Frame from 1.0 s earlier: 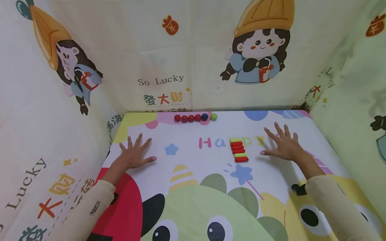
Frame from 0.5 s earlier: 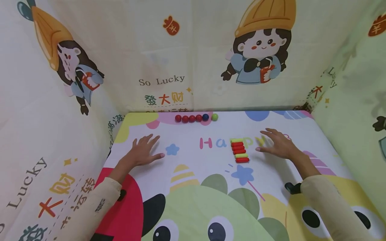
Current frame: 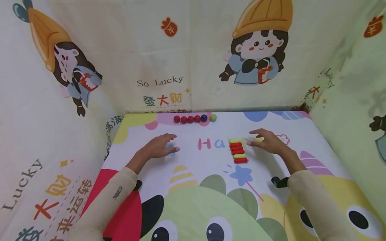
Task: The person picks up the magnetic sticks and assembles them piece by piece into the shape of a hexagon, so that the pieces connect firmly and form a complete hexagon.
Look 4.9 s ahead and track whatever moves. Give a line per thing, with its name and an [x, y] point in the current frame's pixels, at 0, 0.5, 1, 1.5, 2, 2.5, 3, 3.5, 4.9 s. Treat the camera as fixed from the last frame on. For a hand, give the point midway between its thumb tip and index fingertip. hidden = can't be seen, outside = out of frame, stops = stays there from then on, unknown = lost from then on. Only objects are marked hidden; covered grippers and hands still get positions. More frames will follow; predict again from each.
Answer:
green magnetic ball: [213, 118] [213, 118] [213, 118] [213, 118] [213, 118] [213, 118] [215, 118] [215, 119] [182, 144]
yellow-green magnetic stick: [235, 141] [235, 141] [235, 141] [235, 141] [235, 142] [235, 140] [234, 139] [234, 138] [210, 139]
left hand: [177, 144] [190, 138] [199, 126] [205, 121] [209, 118] [214, 117] [216, 119] [216, 119] [185, 147]
right hand: [250, 139] [243, 139] [239, 139] [238, 141] [237, 142] [236, 141] [235, 141] [235, 141] [210, 142]

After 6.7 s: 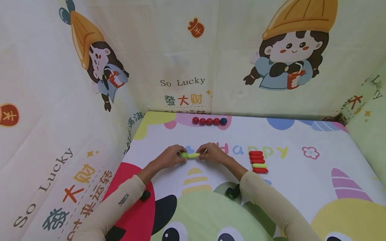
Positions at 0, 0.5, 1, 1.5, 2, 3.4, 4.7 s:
dark blue magnetic ball: [223, 121] [223, 121] [223, 121] [223, 121] [223, 121] [204, 145] [198, 151]
right hand: [197, 157] [196, 155] [197, 155] [202, 146] [219, 121] [204, 146] [199, 153]

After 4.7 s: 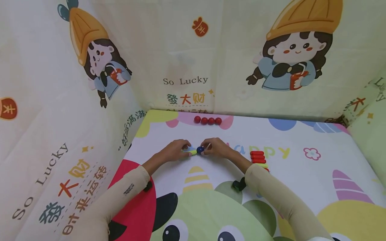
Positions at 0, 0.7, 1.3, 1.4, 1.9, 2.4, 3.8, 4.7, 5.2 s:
dark blue magnetic ball: [200, 150] [200, 149] [197, 148] [197, 148] [196, 146] stops
red magnetic stick: [257, 153] [257, 153] [257, 153] [257, 153] [257, 151] [254, 148] [204, 146] stops
left hand: [190, 152] [200, 151] [197, 149] stops
right hand: [201, 151] [223, 149] [254, 149] [256, 150] [261, 152] [256, 150] [205, 148] stops

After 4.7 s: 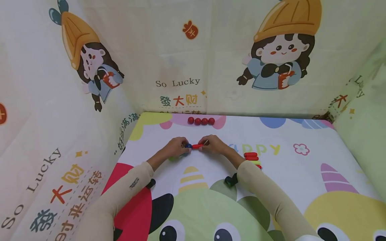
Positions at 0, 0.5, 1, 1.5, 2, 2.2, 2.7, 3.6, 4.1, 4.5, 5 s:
dark blue magnetic ball: [189, 146] [188, 145] [187, 144] [183, 145] [181, 145] [181, 145] [181, 146] [181, 147] [180, 147] [182, 146] hidden
red magnetic ball: [212, 121] [212, 121] [212, 121] [212, 121] [211, 121] [210, 121] [211, 124] [200, 144] stops
left hand: [189, 149] [192, 148] [192, 147] [188, 148] [186, 148] [186, 148] [186, 149] [186, 149] [186, 150] [187, 148] [199, 146]
right hand: [198, 148] [198, 145] [198, 145] [206, 130] [211, 121] [210, 121] [211, 125] [200, 146] [200, 147] [201, 146] [203, 147]

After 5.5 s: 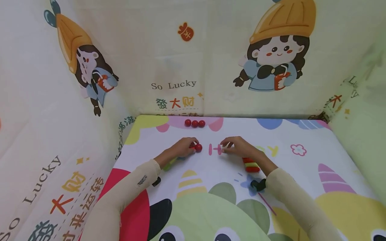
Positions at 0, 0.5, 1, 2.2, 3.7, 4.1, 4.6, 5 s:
green magnetic ball: [165, 167] [166, 167] [166, 167] [166, 167] [164, 173] [164, 174] [164, 175] [164, 177]
red magnetic ball: [198, 148] [198, 147] [198, 148] [198, 148] [192, 146] [190, 145] [192, 143] [189, 143]
red magnetic stick: [248, 158] [248, 158] [247, 153] [207, 148] [200, 145] [199, 144] [200, 144] [197, 144]
right hand: [222, 149] [249, 154] [249, 155] [208, 150] [204, 145] [203, 145] [202, 145] [200, 145]

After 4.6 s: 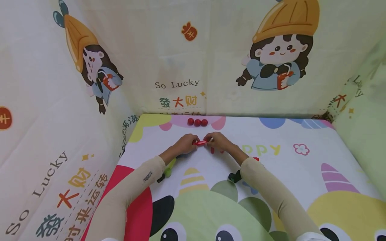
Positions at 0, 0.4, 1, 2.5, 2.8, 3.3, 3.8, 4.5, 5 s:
red magnetic ball: [195, 142] [192, 141] [188, 142] [184, 143] [185, 143] [185, 143] [185, 143] [186, 143] hidden
red magnetic stick: [202, 143] [199, 143] [196, 143] stops
red magnetic ball: [204, 123] [204, 123] [204, 123] [206, 125] [202, 136] [202, 142] [203, 145] stops
left hand: [198, 146] [195, 145] [192, 145] [189, 145] [189, 146] [190, 146] [190, 146] [191, 145] [201, 144]
right hand: [204, 144] [202, 144] [200, 143] [205, 126] [201, 137] [201, 143] [202, 145] [224, 146] [245, 151]

